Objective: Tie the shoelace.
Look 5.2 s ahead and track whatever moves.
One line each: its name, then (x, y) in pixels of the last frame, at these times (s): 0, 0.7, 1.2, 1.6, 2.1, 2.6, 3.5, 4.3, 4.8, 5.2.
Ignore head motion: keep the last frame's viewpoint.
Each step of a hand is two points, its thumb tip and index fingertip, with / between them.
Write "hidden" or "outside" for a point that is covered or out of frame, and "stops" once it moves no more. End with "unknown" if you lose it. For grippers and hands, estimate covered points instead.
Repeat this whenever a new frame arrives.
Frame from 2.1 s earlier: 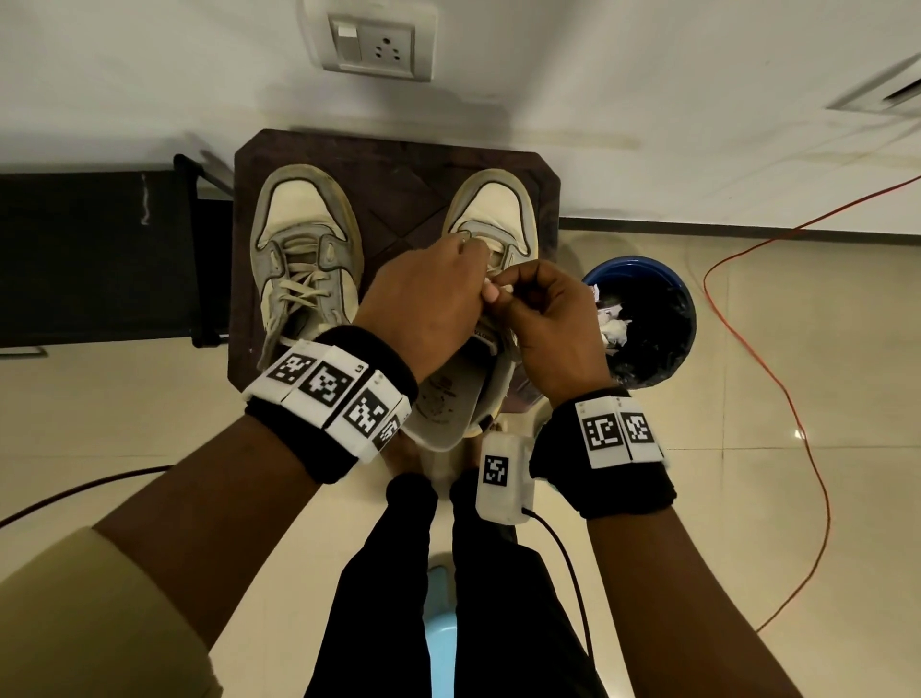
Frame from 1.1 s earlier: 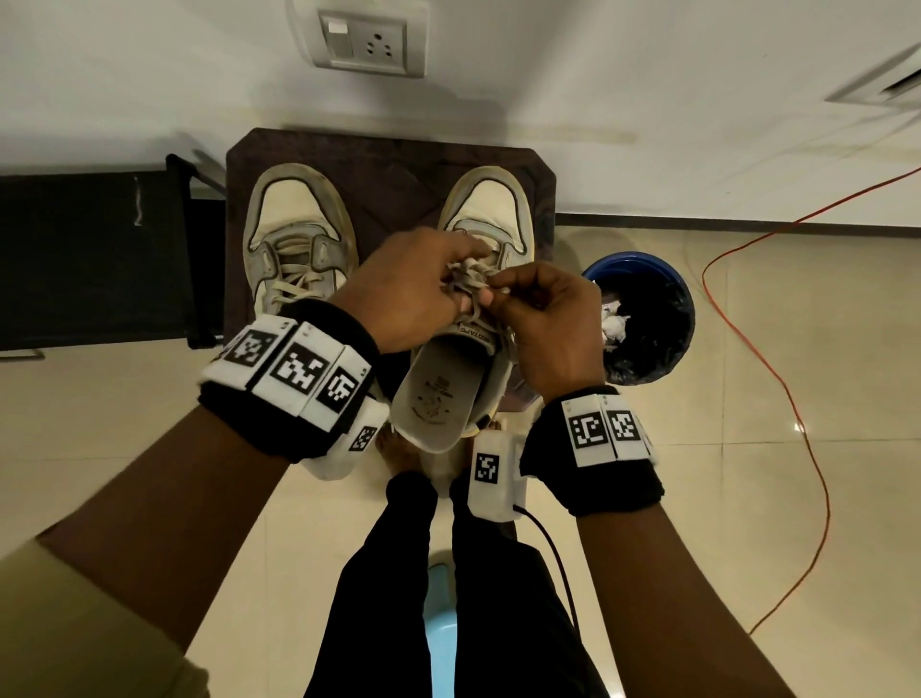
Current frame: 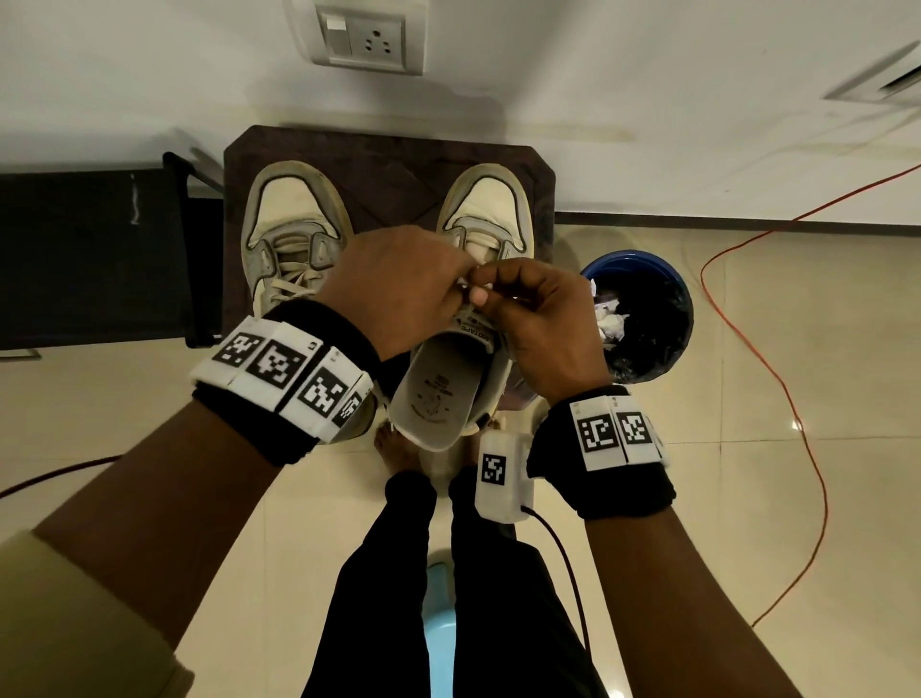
grey and white sneaker: (295, 266) (295, 266) (295, 266) (295, 266) (295, 266) (283, 302) (207, 299) (237, 306) (251, 302) (244, 291)
grey and white sneaker: (469, 299) (469, 301) (470, 300) (468, 298) (475, 295) (477, 285) stops
left hand: (470, 278)/(470, 272) (458, 273)/(454, 228) (416, 277)/(406, 248) (419, 269)/(409, 259) (434, 334)/(412, 339) (304, 383)/(301, 361) (202, 291)/(244, 299) (266, 180)/(301, 228) (273, 290)/(278, 277) (211, 234)/(226, 200)
right hand: (475, 295)/(470, 278) (473, 292)/(470, 277) (528, 319)/(523, 324) (529, 314)/(530, 322) (490, 348)/(498, 330) (421, 319)/(419, 298) (305, 292)/(312, 299) (257, 249)/(244, 255) (254, 237)/(254, 227) (254, 225)/(259, 221)

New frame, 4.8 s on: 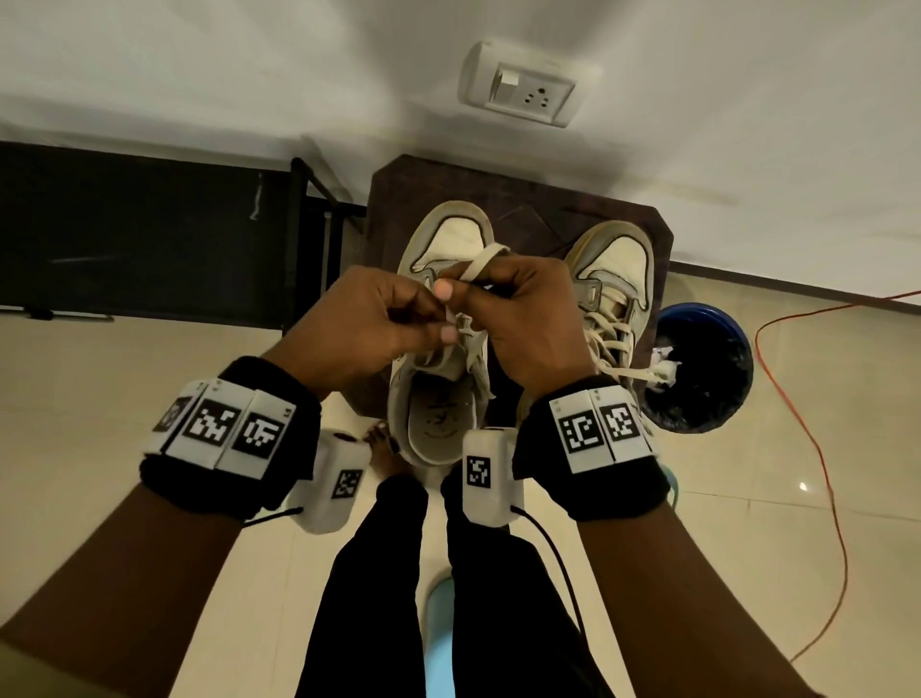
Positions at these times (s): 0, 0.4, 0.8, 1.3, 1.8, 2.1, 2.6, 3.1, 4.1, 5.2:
grey and white sneaker: (445, 343) (437, 330) (433, 319) (430, 317) (423, 319) (425, 322) (427, 323) (433, 326) (445, 325) (465, 325)
left hand: (448, 328)/(451, 316) (407, 271)/(429, 245) (308, 291)/(329, 274) (309, 302)/(316, 291) (412, 336)/(410, 340) (407, 340)/(402, 344) (393, 332)/(390, 361) (387, 324)/(411, 325) (374, 302)/(403, 301) (457, 288)/(470, 286)
right hand: (447, 281)/(445, 270) (449, 270)/(450, 265) (546, 320)/(554, 347) (546, 299)/(553, 343) (465, 335)/(462, 329) (477, 349)/(480, 354) (472, 359)/(476, 350) (475, 379)/(476, 345) (516, 278)/(489, 307) (473, 288)/(471, 297)

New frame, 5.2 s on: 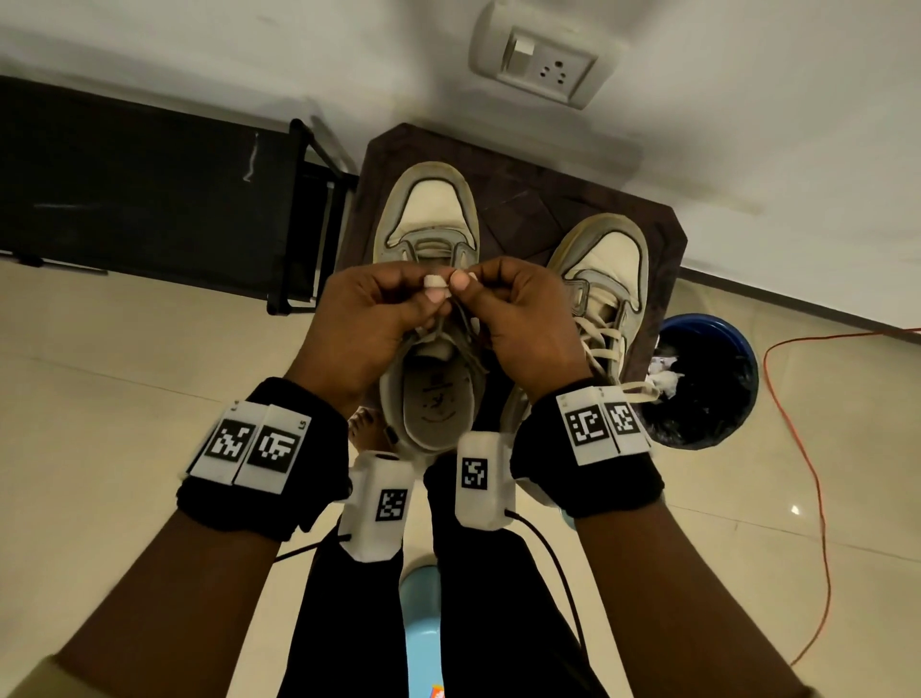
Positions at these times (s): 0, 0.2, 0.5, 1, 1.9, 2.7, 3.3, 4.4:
grey and white sneaker: (433, 314) (431, 310) (430, 301) (428, 299) (425, 301) (424, 304) (423, 300) (457, 286)
left hand: (436, 273)/(452, 271) (436, 289)/(447, 280) (422, 304)/(423, 270) (450, 316)/(403, 319) (400, 301)/(400, 314) (358, 312)/(343, 302) (405, 399)/(395, 388) (478, 335)/(465, 326)
right hand: (456, 275)/(454, 284) (448, 282)/(445, 288) (438, 304)/(439, 296) (435, 305)/(438, 298) (437, 303)/(439, 298) (489, 315)/(508, 284) (424, 439)/(439, 410) (424, 423)/(434, 423)

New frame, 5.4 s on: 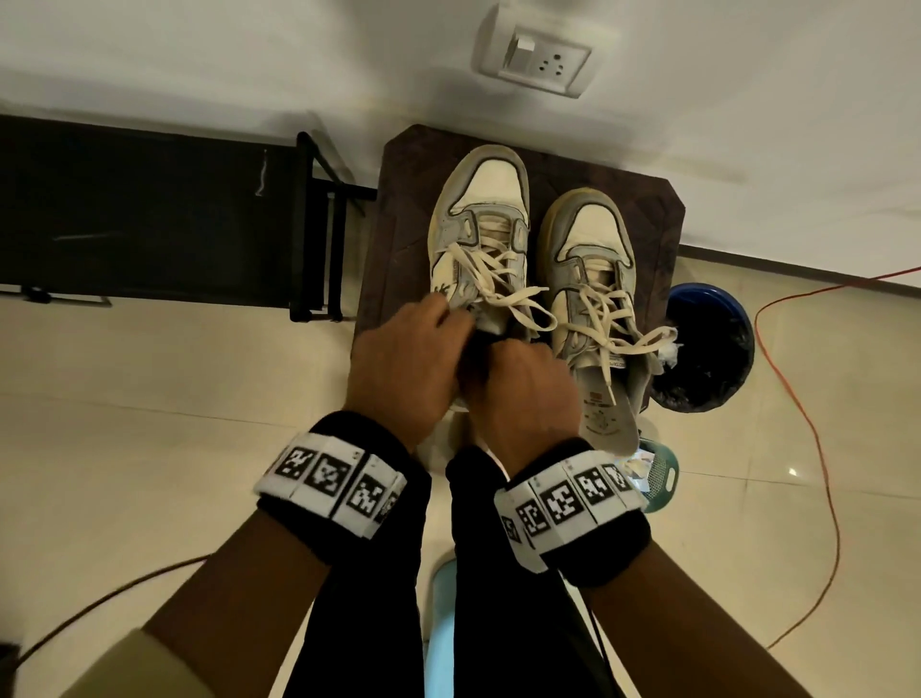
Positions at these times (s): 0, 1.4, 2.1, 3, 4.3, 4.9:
left hand: (462, 346)/(465, 322) (496, 294)/(480, 294) (485, 295)/(478, 291) (478, 301)/(468, 298) (604, 359)/(609, 346) (609, 344)/(618, 329)
right hand: (470, 362)/(478, 372) (483, 349)/(477, 339) (487, 374)/(488, 383) (463, 388)/(455, 356) (649, 382)/(647, 379) (609, 459)/(593, 435)

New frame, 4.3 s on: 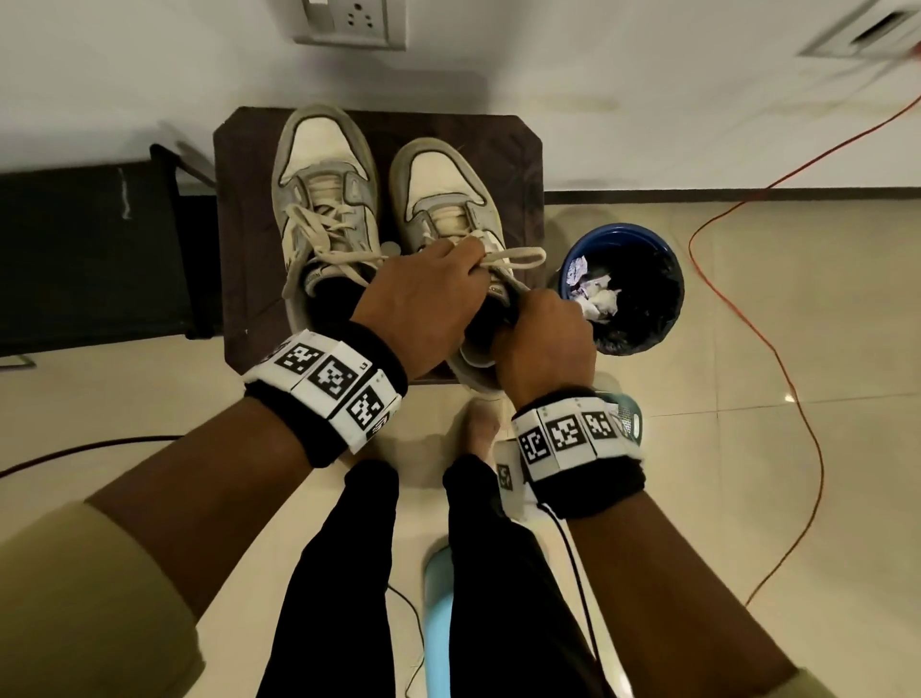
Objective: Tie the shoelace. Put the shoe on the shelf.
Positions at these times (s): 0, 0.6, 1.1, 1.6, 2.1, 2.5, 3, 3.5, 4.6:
grey and white sneaker: (330, 230) (330, 230) (330, 230) (330, 230) (330, 230) (331, 245) (335, 289) (195, 353) outside
grey and white sneaker: (458, 256) (453, 249) (453, 243) (450, 240) (456, 244) (457, 255) (468, 280) (320, 338) outside
left hand: (452, 304)/(458, 290) (451, 286)/(465, 271) (456, 286)/(468, 269) (452, 271)/(461, 265) (461, 290)/(463, 273) (351, 392)/(345, 371) (325, 412)/(327, 395) (116, 557)/(147, 530) outside
right hand: (508, 319)/(513, 317) (484, 405)/(468, 385) (475, 361)/(473, 361) (462, 388)/(476, 388) (466, 397)/(468, 378) (485, 416)/(478, 379) (467, 399)/(457, 387) (320, 503)/(323, 485) outside

